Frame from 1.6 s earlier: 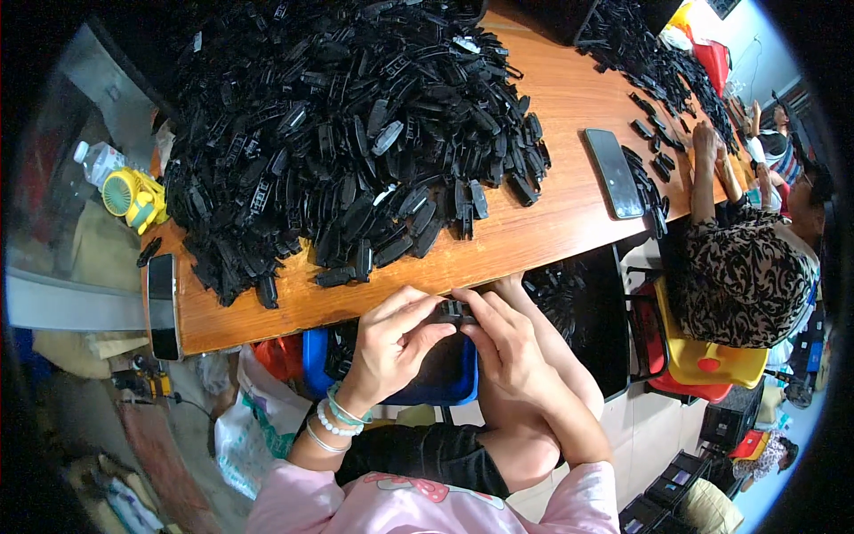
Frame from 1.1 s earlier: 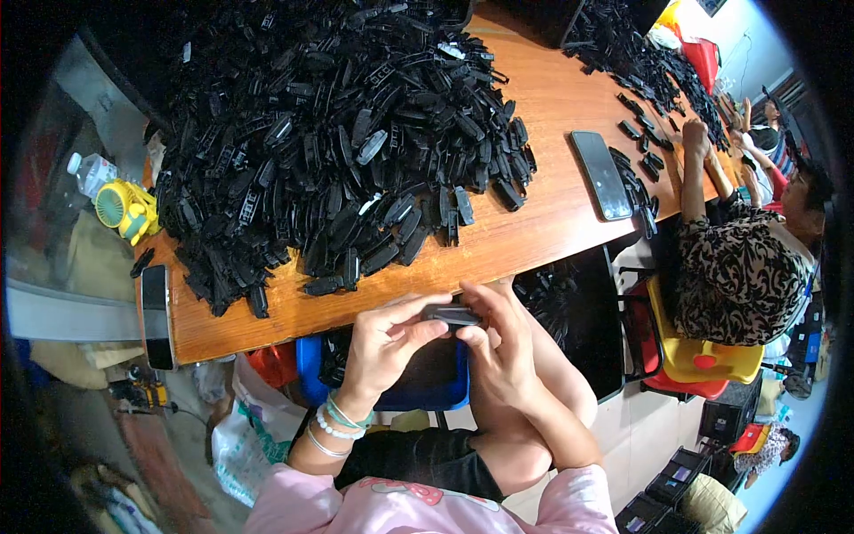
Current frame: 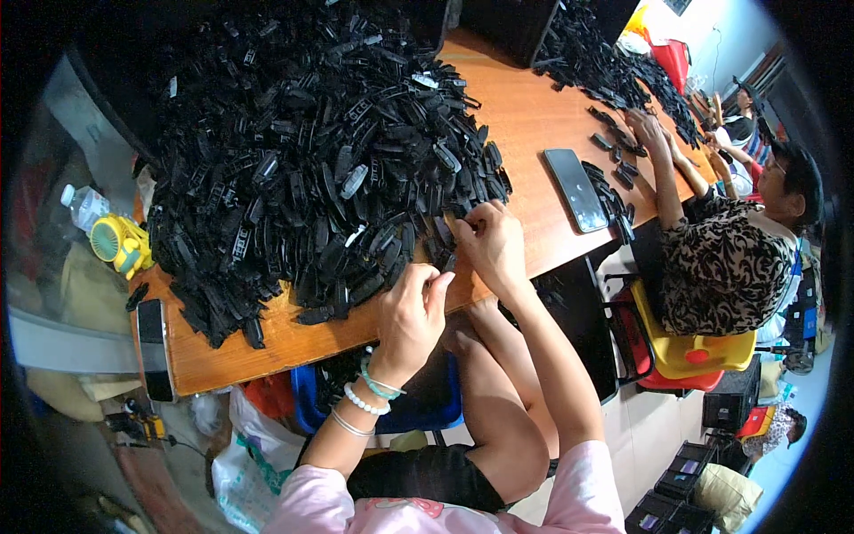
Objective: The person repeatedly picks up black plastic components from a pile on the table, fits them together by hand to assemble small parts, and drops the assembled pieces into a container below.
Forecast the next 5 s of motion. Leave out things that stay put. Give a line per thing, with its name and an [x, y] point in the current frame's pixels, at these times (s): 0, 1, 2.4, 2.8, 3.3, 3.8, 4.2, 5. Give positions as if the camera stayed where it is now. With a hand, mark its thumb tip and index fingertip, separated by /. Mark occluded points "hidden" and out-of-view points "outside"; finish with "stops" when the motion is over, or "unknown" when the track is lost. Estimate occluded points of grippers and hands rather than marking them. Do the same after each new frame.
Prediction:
short black plastic clip part: [447, 266] [449, 311] hidden hidden hidden hidden hidden hidden
long black plastic clip part: [476, 228] [457, 315] hidden hidden hidden hidden hidden hidden
short black plastic clip part: hidden [436, 253] [445, 261] [445, 319] [451, 329] [469, 329] hidden hidden
long black plastic clip part: hidden hidden hidden [473, 308] [459, 332] [468, 326] hidden hidden
short black plastic clip part: hidden [445, 233] [445, 233] [445, 233] [445, 233] [445, 233] [448, 239] [442, 300]
left hand: [445, 276]/[434, 272] [446, 323]/[442, 304] [445, 273]/[432, 265] [449, 336]/[452, 308] [451, 337]/[441, 316] [456, 331]/[462, 314] [435, 242]/[437, 224] [429, 308]/[436, 278]
right hand: [462, 218]/[469, 215] [464, 331]/[459, 298] [434, 179]/[426, 161] [476, 321]/[472, 293] [466, 347]/[460, 312] [473, 333]/[471, 319] [452, 346]/[449, 333] [452, 250]/[459, 240]

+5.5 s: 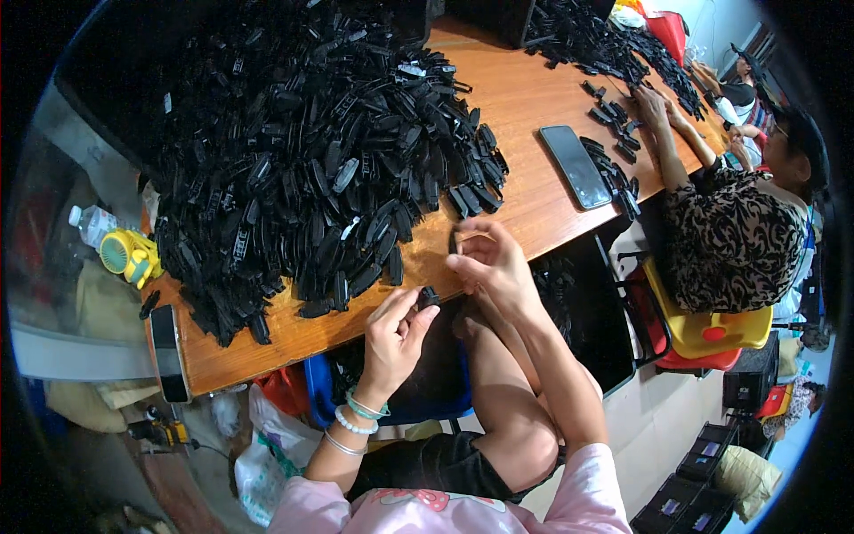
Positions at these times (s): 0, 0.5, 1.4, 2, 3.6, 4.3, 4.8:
short black plastic clip part: [427, 298] [438, 311] [434, 298] [445, 306] hidden hidden hidden
long black plastic clip part: [454, 244] [456, 311] hidden hidden hidden hidden hidden
left hand: [432, 307]/[422, 294] [436, 321]/[426, 303] [441, 304]/[431, 312] [430, 313]/[448, 295] [372, 294]/[395, 302] [495, 405]/[479, 409] [470, 407]/[457, 415]
right hand: [452, 254]/[454, 231] [462, 322]/[447, 287] [458, 305]/[445, 280] [466, 303]/[459, 291] [444, 314]/[444, 306] [444, 311]/[443, 316] outside

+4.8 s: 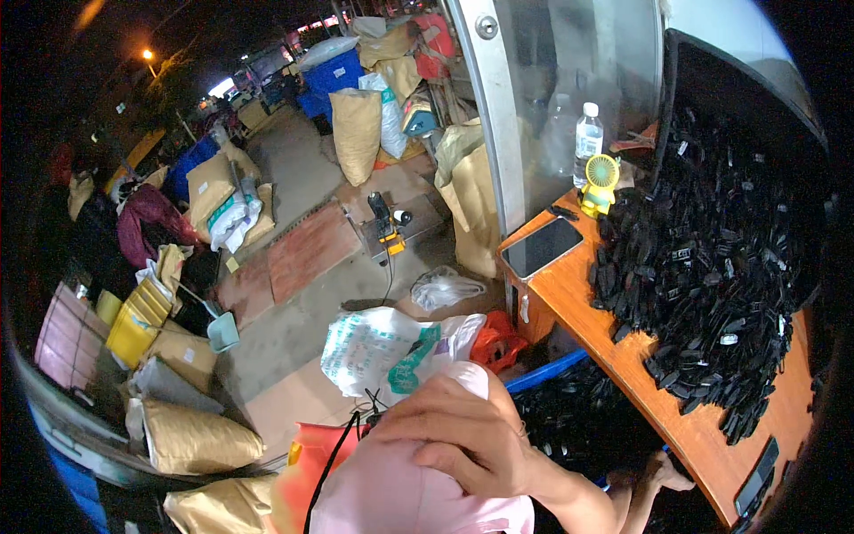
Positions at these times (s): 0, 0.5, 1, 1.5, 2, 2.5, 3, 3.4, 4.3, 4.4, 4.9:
short black plastic clip part: hidden hidden hidden hidden hidden [681, 422] [675, 430] [674, 428] [661, 442] [664, 442] [673, 444]
long black plastic clip part: hidden hidden hidden hidden hidden hidden hidden [693, 441] [664, 452] [664, 452] [676, 445]
left hand: [586, 504]/[569, 499] [582, 483]/[564, 484] [557, 467]/[540, 471] [560, 518]/[550, 511] [664, 413]/[681, 407] [659, 427]/[679, 423] [654, 436]/[672, 429] [654, 437]/[670, 429] [652, 449]/[662, 434] [658, 448]/[667, 434] [670, 450]/[678, 438]
right hand: [423, 441]/[407, 408] [475, 421]/[468, 417] [472, 413]/[470, 403] [470, 412]/[476, 396] [717, 406]/[720, 393] [712, 412]/[720, 404] [713, 411]/[719, 408] [690, 434]/[701, 431] [657, 456]/[674, 436] [655, 456]/[676, 437] [663, 457]/[691, 441]

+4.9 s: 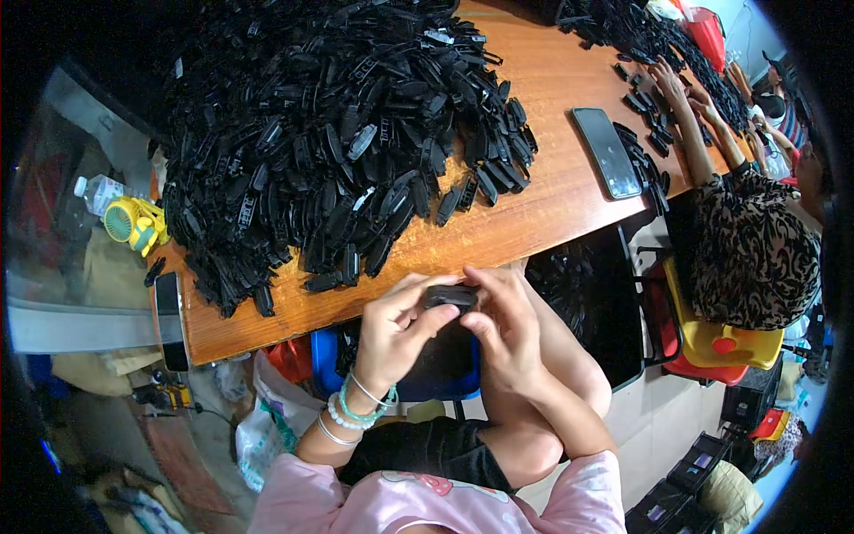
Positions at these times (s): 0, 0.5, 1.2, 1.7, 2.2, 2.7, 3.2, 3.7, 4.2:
short black plastic clip part: [448, 206] [448, 206] [446, 222] [461, 278] [463, 288] [484, 294] hidden hidden hidden
long black plastic clip part: [486, 186] [486, 186] [494, 201] [485, 285] [470, 290] [490, 292] hidden hidden hidden
short black plastic clip part: [468, 194] [468, 194] [468, 194] [468, 194] [468, 194] [468, 194] [456, 230] [444, 268] [454, 279]
left hand: [452, 310]/[449, 282] [454, 264]/[446, 238] [431, 226]/[434, 215] [461, 292]/[455, 271] [470, 299]/[465, 288] [471, 284]/[482, 279] [467, 216]/[465, 205] [437, 280]/[443, 250] [455, 293]/[456, 274]
right hand: [459, 316]/[464, 273] [457, 325]/[452, 306] [488, 211]/[495, 211] [487, 302]/[480, 263] [478, 312]/[472, 272] [493, 306]/[492, 289] [538, 223]/[531, 218] [491, 218]/[483, 204] [503, 260]/[491, 229]

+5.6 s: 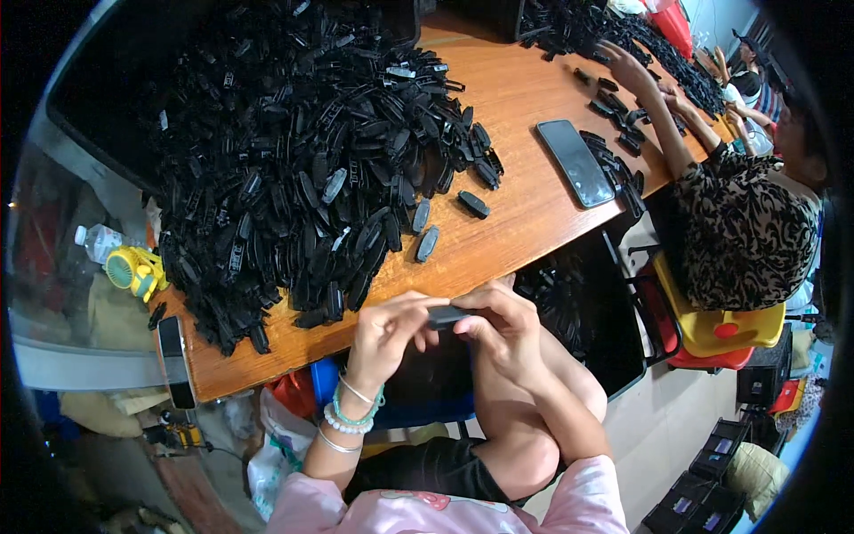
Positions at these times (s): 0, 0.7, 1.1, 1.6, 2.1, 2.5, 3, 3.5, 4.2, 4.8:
short black plastic clip part: [426, 244] [433, 260] [428, 264] [431, 318] [420, 330] [399, 344] [405, 351] [418, 344] hidden hidden
long black plastic clip part: hidden hidden hidden [450, 304] [425, 324] [406, 343] [419, 350] [423, 340] hidden hidden
left hand: [429, 308]/[437, 300] [435, 277]/[425, 272] [431, 278]/[421, 273] [434, 333]/[428, 304] [409, 353]/[401, 323] [398, 360]/[384, 331] [405, 365]/[393, 341] [417, 354]/[419, 327] [330, 274]/[315, 259] [396, 312]/[391, 287]
right hand: [449, 332]/[457, 309] [428, 160]/[436, 157] [439, 166]/[449, 166] [455, 316]/[445, 293] [440, 337]/[433, 302] [430, 354]/[396, 323] [441, 362]/[416, 330] [435, 354]/[431, 324] [423, 365]/[419, 347] [432, 299]/[421, 287]

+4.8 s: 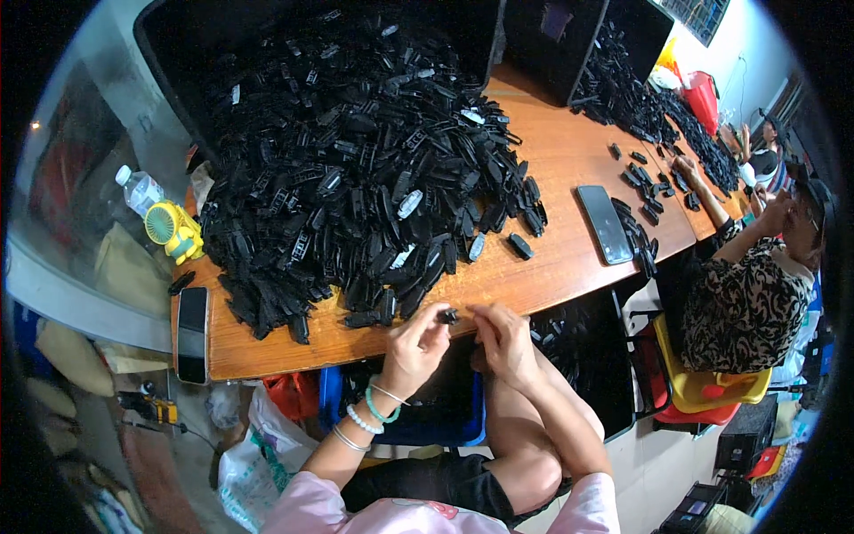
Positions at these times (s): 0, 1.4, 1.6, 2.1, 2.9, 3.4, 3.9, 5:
short black plastic clip part: [446, 316] [435, 315] [437, 313] [456, 337] [479, 345] [503, 339] hidden hidden
long black plastic clip part: hidden [472, 245] [478, 300] [480, 340] [484, 343] [507, 336] hidden hidden
short black plastic clip part: [519, 246] [519, 246] [519, 246] [519, 246] [519, 246] [519, 246] [520, 252] [489, 309]
left hand: [442, 327]/[443, 303] [438, 324]/[444, 300] [437, 329]/[439, 304] [456, 347]/[453, 322] [472, 345]/[477, 327] [491, 335]/[503, 324] [507, 252]/[515, 236] [490, 318]/[492, 301]
right hand: [476, 321]/[468, 308] [470, 248]/[471, 236] [480, 302]/[481, 277] [481, 353]/[475, 322] [486, 356]/[490, 329] [504, 351]/[514, 332] [473, 372]/[473, 361] [491, 253]/[493, 242]

